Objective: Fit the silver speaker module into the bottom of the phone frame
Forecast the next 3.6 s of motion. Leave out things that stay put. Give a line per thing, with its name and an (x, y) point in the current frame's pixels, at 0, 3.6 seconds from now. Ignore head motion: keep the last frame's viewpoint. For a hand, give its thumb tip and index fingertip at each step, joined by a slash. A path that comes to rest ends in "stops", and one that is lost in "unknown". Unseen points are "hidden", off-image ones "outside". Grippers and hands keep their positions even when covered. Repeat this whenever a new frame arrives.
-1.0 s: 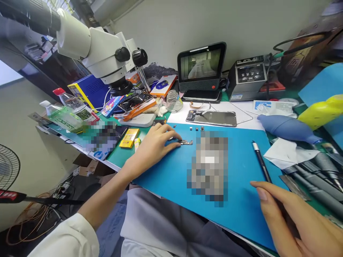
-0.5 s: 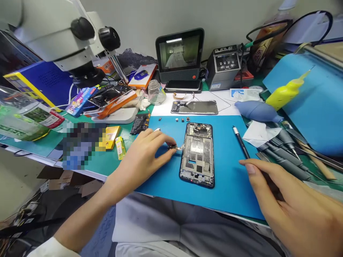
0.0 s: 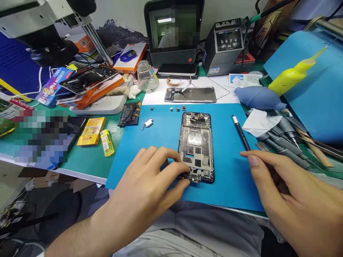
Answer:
small circuit board with silver parts: (191, 176) (197, 171)
left hand: (186, 173)/(188, 170) (193, 187)/(202, 178)
right hand: (251, 160)/(249, 157) (247, 171)/(239, 155)

